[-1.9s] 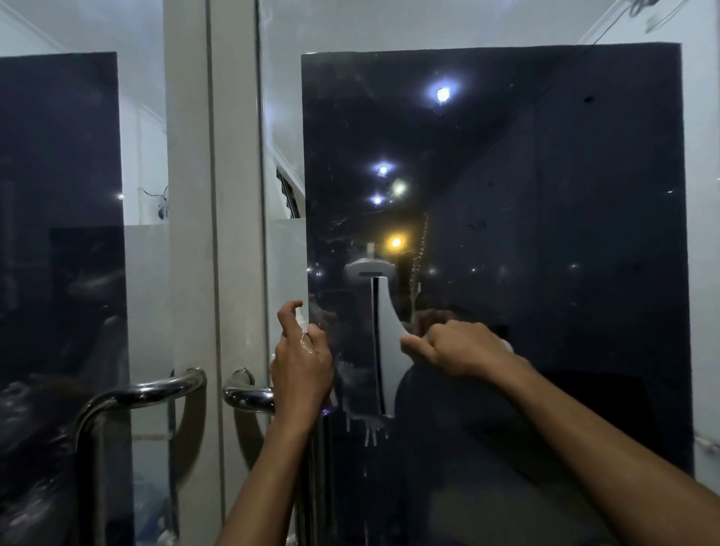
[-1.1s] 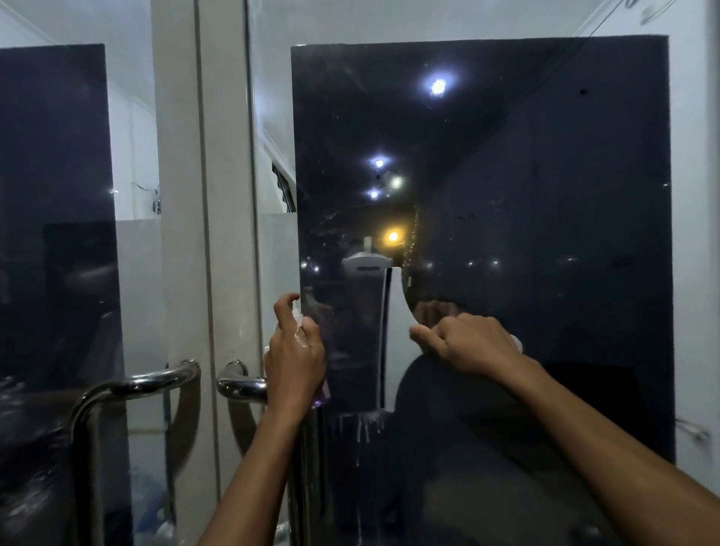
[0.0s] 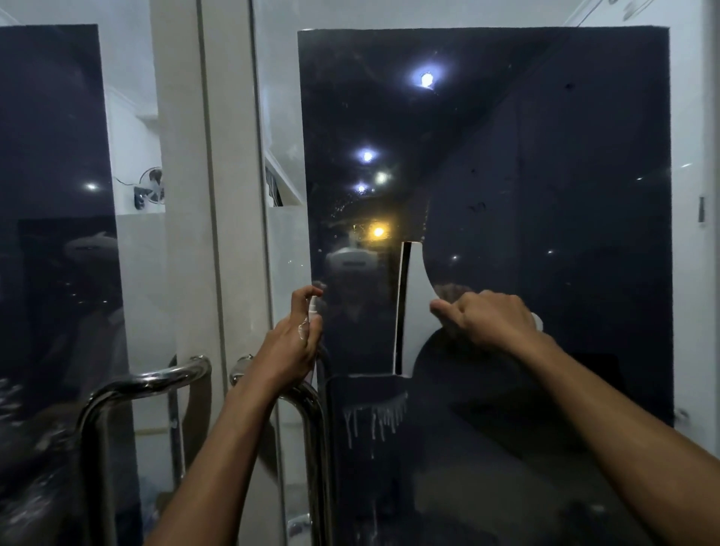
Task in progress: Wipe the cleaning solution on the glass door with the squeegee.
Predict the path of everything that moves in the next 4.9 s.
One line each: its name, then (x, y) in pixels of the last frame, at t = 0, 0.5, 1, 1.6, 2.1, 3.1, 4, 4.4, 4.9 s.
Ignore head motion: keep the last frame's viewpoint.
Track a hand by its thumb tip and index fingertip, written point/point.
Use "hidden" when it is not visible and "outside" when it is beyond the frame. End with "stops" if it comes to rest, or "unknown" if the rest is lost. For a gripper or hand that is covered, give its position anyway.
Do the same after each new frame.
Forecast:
white squeegee: (424, 308) (393, 318) (468, 299) (471, 323) (399, 340) (357, 290) (359, 274) (411, 267) (431, 253)
small clear spray bottle: (306, 335) (308, 339) (309, 333) (314, 337) (323, 333) (317, 315) (313, 321) (313, 322) (311, 316)
left hand: (319, 311)/(323, 291) (319, 315)/(323, 295) (320, 312)/(324, 294) (328, 317)/(329, 292) (335, 311)/(334, 290) (330, 281)/(324, 262) (327, 292)/(319, 272) (328, 295)/(322, 274) (325, 286)/(319, 266)
right hand: (432, 302)/(458, 328) (407, 310)/(433, 328) (475, 292)/(493, 323) (482, 315)/(502, 342) (411, 333)/(445, 356) (368, 280)/(388, 298) (364, 264)/(380, 284) (426, 259)/(436, 269) (433, 240)/(442, 256)

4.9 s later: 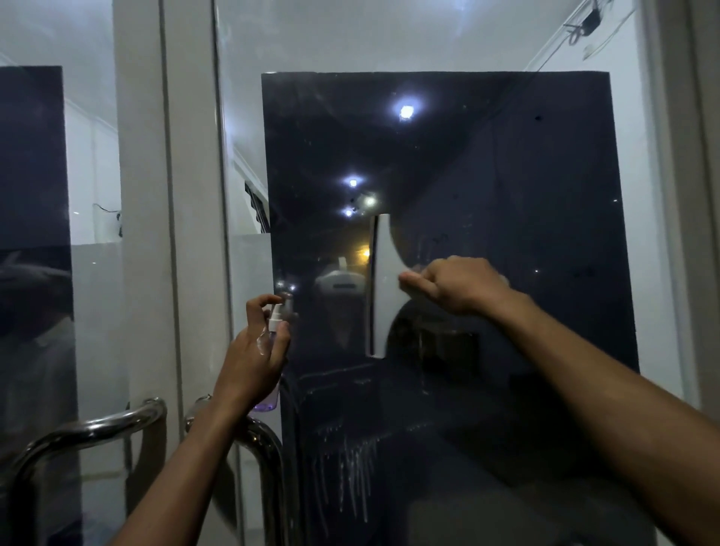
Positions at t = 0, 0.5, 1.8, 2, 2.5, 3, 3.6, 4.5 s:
white squeegee: (393, 284) (370, 260) (431, 174) (375, 151) (381, 154) (373, 148) (385, 154) (406, 166)
small clear spray bottle: (269, 352) (273, 296) (284, 227) (280, 205) (269, 186) (294, 186) (265, 199) (265, 155)
left hand: (284, 320)/(277, 300) (289, 263)/(279, 242) (296, 192)/(292, 170) (293, 169)/(289, 147) (282, 151)/(278, 127) (304, 148)/(300, 125) (275, 161)/(272, 137) (273, 118)/(263, 98)
right hand: (391, 272)/(405, 286) (382, 252)/(404, 263) (432, 156)/(455, 184) (375, 132)/(407, 161) (394, 139)/(426, 165) (374, 124)/(402, 154) (384, 129)/(416, 158) (413, 143)/(437, 175)

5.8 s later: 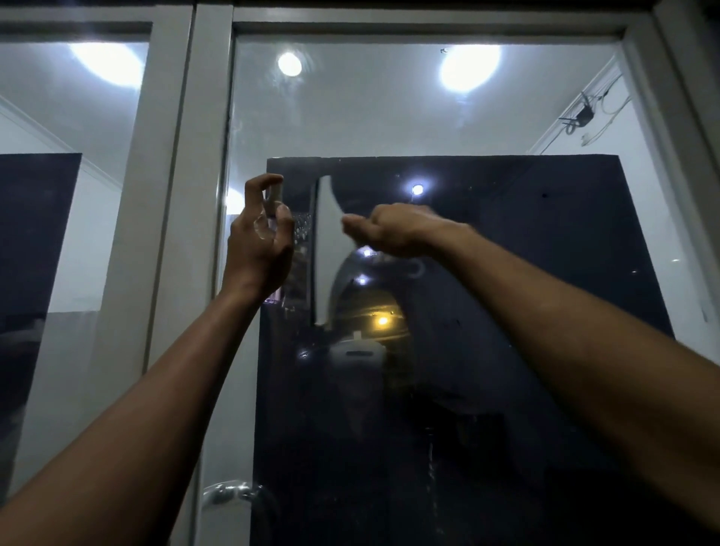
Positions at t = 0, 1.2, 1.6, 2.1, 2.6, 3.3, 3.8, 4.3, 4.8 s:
white squeegee: (335, 242) (396, 278) (384, 259) (364, 235) (377, 348) (339, 251) (362, 402) (361, 366) (338, 345)
small clear spray bottle: (271, 240) (273, 270) (283, 273) (242, 269) (247, 293) (244, 310) (252, 303) (242, 320) (210, 410)
left hand: (281, 204)/(275, 179) (282, 236)/(278, 211) (296, 237)/(289, 210) (252, 231)/(244, 201) (259, 257)/(254, 227) (256, 276)/(254, 254) (262, 270)/(258, 247) (252, 285)/(250, 256) (224, 370)/(223, 335)
right hand: (351, 217)/(376, 242) (397, 262)/(422, 290) (403, 238)/(429, 270) (362, 241)/(352, 266) (380, 361)/(369, 407) (338, 258)/(326, 288) (365, 414)/(358, 467) (366, 388)/(357, 442) (343, 354)/(327, 400)

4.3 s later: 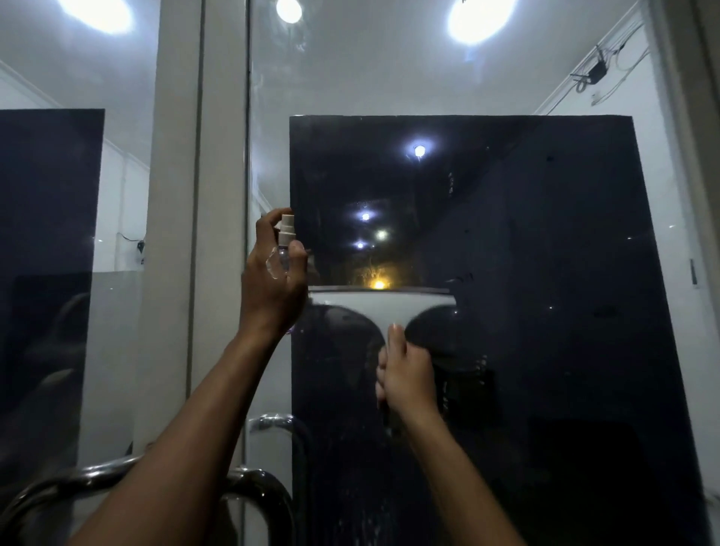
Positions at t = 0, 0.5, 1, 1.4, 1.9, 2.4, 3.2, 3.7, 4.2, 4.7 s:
white squeegee: (389, 312) (366, 295) (383, 454) (390, 357) (385, 412) (392, 414) (403, 446) outside (373, 469) (403, 516)
small clear spray bottle: (285, 270) (260, 347) (271, 387) (270, 391) (273, 394) (273, 398) (283, 400) (283, 401) (296, 410) (300, 415)
left hand: (294, 238)/(289, 212) (271, 314)/(267, 284) (282, 354)/(279, 324) (281, 357)/(281, 328) (285, 360)/(287, 332) (287, 361)/(290, 333) (297, 364)/(298, 338) (295, 363)/(297, 338) (308, 372)/(305, 343) (313, 377)/(308, 347)
right hand: (394, 330)/(388, 374) (370, 303)/(357, 343) (386, 472)/(374, 531) (392, 381)/(379, 430) (392, 424)/(373, 456) (396, 437)/(388, 491) (408, 473)/(404, 529) outside (374, 492)/(365, 545) outside

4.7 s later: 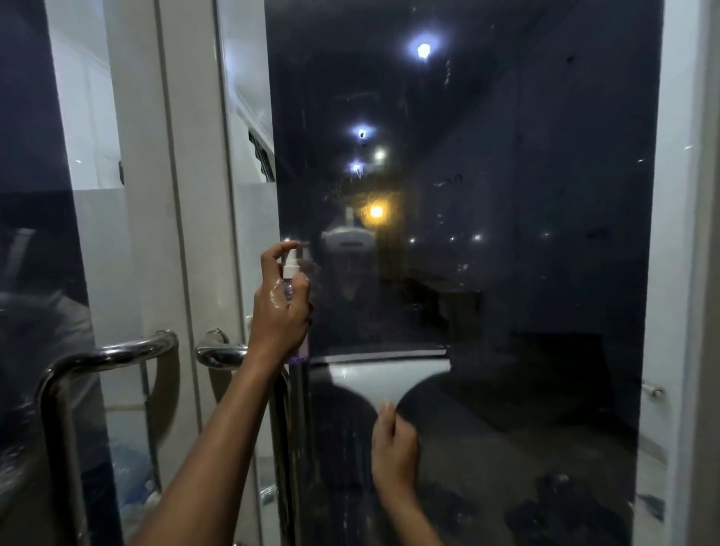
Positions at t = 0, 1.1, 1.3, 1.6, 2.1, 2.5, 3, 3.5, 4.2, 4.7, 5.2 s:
white squeegee: (385, 385) (416, 231) (415, 137) (391, 52) (400, 274) (401, 252) (381, 126) (381, 201) (379, 294) (414, 176) (444, 65)
small clear spray bottle: (291, 302) (314, 278) (317, 212) (309, 153) (307, 199) (297, 237) (283, 209) (278, 198) (280, 248) (301, 212) (325, 135)
left hand: (302, 269)/(296, 241) (324, 246)/(322, 219) (328, 183)/(323, 153) (320, 119)/(314, 88) (316, 161)/(312, 131) (308, 203)/(302, 175) (291, 174)/(282, 148) (288, 160)/(277, 133) (288, 213)/(281, 187) (312, 180)/(306, 152) (333, 93)/(328, 61)
right hand: (385, 409)/(377, 449) (417, 261)/(403, 298) (416, 158)/(393, 196) (394, 57)/(379, 94) (402, 287)/(386, 320) (405, 278)/(391, 315) (382, 135)/(371, 167) (383, 218)/(369, 259) (382, 305)/(371, 337) (416, 203)/(403, 236) (444, 75)/(431, 100)

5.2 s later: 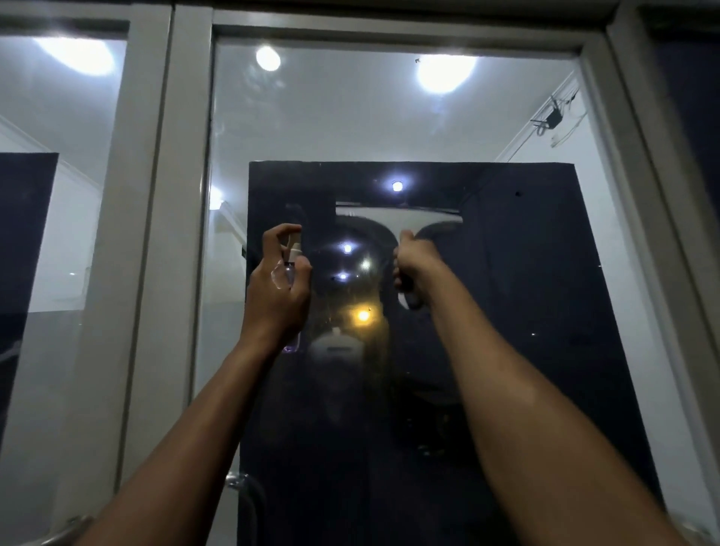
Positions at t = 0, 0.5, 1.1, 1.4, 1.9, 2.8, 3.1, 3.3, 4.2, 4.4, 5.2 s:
white squeegee: (403, 224) (442, 226) (462, 268) (460, 208) (469, 246) (482, 251) (491, 253) (486, 221) (453, 243) (422, 195) (431, 299)
small clear spray bottle: (290, 289) (331, 296) (347, 300) (346, 294) (357, 292) (373, 209) (384, 203) (384, 209) (342, 253) (327, 251) (304, 300)
left hand: (300, 254)/(295, 229) (340, 262)/(341, 236) (356, 269)/(356, 244) (357, 261)/(357, 235) (366, 260)/(366, 234) (386, 183)/(382, 160) (395, 176)/(390, 152) (396, 181)/(395, 154) (353, 222)/(353, 195) (340, 220)/(339, 194) (317, 267)/(317, 239)
right hand: (404, 230)/(394, 251) (443, 238)/(430, 266) (467, 278)/(457, 309) (465, 216)/(462, 237) (478, 252)/(467, 285) (486, 257)/(478, 294) (496, 258)/(487, 296) (491, 231)/(481, 264) (458, 252)/(449, 287) (427, 201)/(419, 228) (436, 311)/(427, 350)

